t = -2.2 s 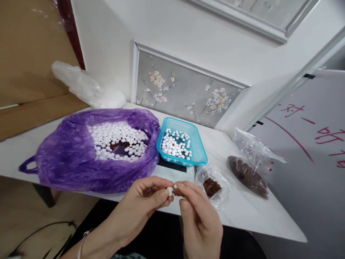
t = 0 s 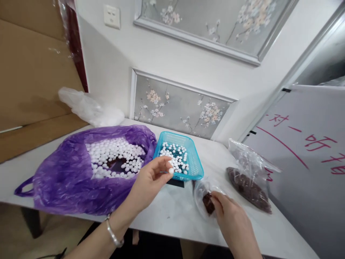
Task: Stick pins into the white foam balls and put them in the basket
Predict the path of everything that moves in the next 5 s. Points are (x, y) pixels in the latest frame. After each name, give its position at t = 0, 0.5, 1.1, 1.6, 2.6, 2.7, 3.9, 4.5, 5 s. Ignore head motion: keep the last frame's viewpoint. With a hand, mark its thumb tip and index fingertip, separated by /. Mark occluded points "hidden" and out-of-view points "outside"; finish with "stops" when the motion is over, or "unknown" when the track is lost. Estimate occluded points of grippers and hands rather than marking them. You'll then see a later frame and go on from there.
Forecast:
white foam ball: hidden hidden hidden (131, 154) (172, 204) (172, 204) (171, 211) (170, 209) (173, 212)
small brown pin: hidden hidden (212, 190) (212, 192) (178, 209) (177, 209) (174, 217) hidden hidden
left hand: (172, 170)/(173, 161) (148, 160)/(149, 157) (129, 158)/(132, 159) (134, 157)/(132, 153) (173, 204)/(174, 200) (172, 204)/(174, 200) (174, 209)/(175, 214) (175, 209)/(174, 213) (178, 215)/(179, 216)
right hand: (214, 197)/(209, 198) (207, 197)/(203, 198) (218, 194)/(211, 194) (215, 194)/(213, 195) (189, 214)/(188, 209) (187, 217)/(189, 215) (175, 218)/(177, 221) (179, 221)/(179, 213) (174, 212)/(177, 213)

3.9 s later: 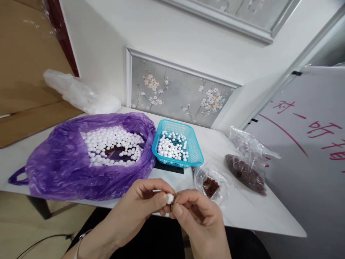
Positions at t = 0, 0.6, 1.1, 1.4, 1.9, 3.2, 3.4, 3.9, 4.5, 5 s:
white foam ball: (170, 198) (169, 196) (173, 198) (174, 193) (176, 176) hidden hidden hidden hidden hidden
white foam ball: hidden hidden hidden hidden hidden (134, 152) (124, 156) (174, 179) (184, 186) (181, 188)
small brown pin: hidden hidden hidden hidden hidden hidden hidden (204, 183) (187, 191) (183, 194)
left hand: (173, 195)/(174, 200) (174, 196)/(173, 199) (178, 201)/(179, 202) (177, 198)/(178, 185) (173, 175)/(178, 153) (135, 153)/(136, 150) (125, 158)/(129, 155) (174, 177)/(175, 177) (185, 184)/(185, 184) (183, 185)/(183, 185)
right hand: (175, 204)/(177, 207) (179, 207)/(178, 199) (173, 198)/(177, 199) (194, 192)/(188, 186) (216, 184)/(210, 181) (208, 182)/(205, 185) (209, 183)/(205, 183) (209, 184)/(204, 183) (187, 193)/(188, 197) (183, 196)/(184, 199)

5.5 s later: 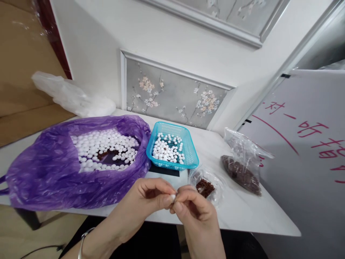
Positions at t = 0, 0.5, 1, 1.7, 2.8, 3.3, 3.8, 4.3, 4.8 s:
white foam ball: hidden hidden hidden hidden hidden hidden (124, 151) (173, 184) (182, 187)
left hand: (177, 200)/(175, 201) (176, 200)/(176, 202) (179, 203)/(178, 203) (178, 203)/(178, 204) (176, 156)/(179, 155) (127, 156)/(128, 150) (127, 153)/(129, 151) (178, 185)/(177, 183) (185, 189)/(184, 185)
right hand: (175, 204)/(177, 206) (178, 202)/(178, 203) (179, 198)/(178, 200) (177, 199)/(176, 202) (208, 185)/(202, 185) (200, 190)/(195, 195) (204, 187)/(198, 188) (208, 184)/(204, 185) (207, 185)/(205, 185)

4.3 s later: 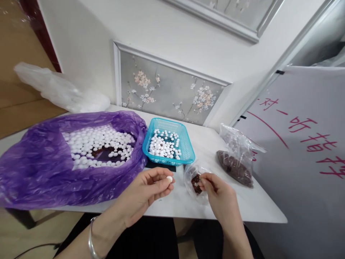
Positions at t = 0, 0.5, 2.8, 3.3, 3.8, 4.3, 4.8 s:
white foam ball: (169, 179) (178, 182) hidden hidden hidden hidden hidden
white foam ball: hidden hidden hidden hidden (114, 159) (141, 201) (140, 204)
small brown pin: (199, 178) (200, 177) hidden hidden hidden (145, 209) (144, 210)
left hand: (174, 181)/(173, 178) (181, 183)/(180, 180) unknown

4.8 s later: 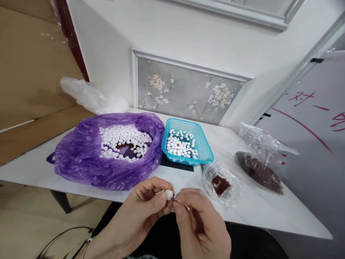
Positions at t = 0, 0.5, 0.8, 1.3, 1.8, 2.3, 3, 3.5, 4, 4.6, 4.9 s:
white foam ball: (169, 194) (169, 195) (165, 194) (165, 200) (165, 205) (165, 199) (181, 145) hidden hidden hidden hidden
white foam ball: hidden hidden hidden hidden hidden hidden hidden hidden hidden (168, 168) (187, 186)
left hand: (169, 195)/(169, 193) (170, 198)/(169, 194) (168, 195)/(168, 193) (169, 201)/(168, 202) (168, 207)/(167, 204) (167, 200)/(169, 197) (183, 147)/(185, 145) (142, 153)/(143, 147) (139, 158)/(139, 153) (171, 169)/(169, 165) (187, 184)/(187, 183)
right hand: (181, 202)/(177, 208) (178, 200)/(173, 209) (176, 201)/(173, 202) (175, 199)/(173, 205) (172, 200)/(175, 207) (180, 194)/(174, 197) (216, 180)/(214, 178) (213, 184)/(208, 187) (214, 180)/(209, 185) (221, 180)/(214, 180) (222, 178)/(218, 178)

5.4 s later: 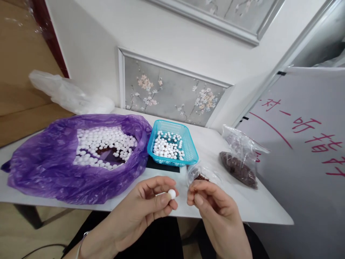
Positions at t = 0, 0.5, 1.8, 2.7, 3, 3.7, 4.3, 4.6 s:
white foam ball: (171, 194) (163, 197) (159, 197) (161, 199) (160, 199) hidden hidden hidden
small brown pin: (194, 193) (181, 202) (167, 195) (168, 201) (165, 204) (165, 200) hidden hidden
left hand: (174, 195)/(175, 188) (167, 199)/(167, 193) (164, 198)/(166, 194) (163, 196)/(166, 195) (161, 199)/(164, 194) (170, 204)/(172, 207) (169, 203)/(175, 212) (166, 202)/(176, 209)
right hand: (196, 194)/(194, 189) (184, 200)/(181, 201) (175, 199)/(166, 199) (178, 200)/(171, 207) (171, 203)/(165, 206) (172, 200)/(164, 205) (170, 201)/(162, 203) (166, 200)/(158, 207)

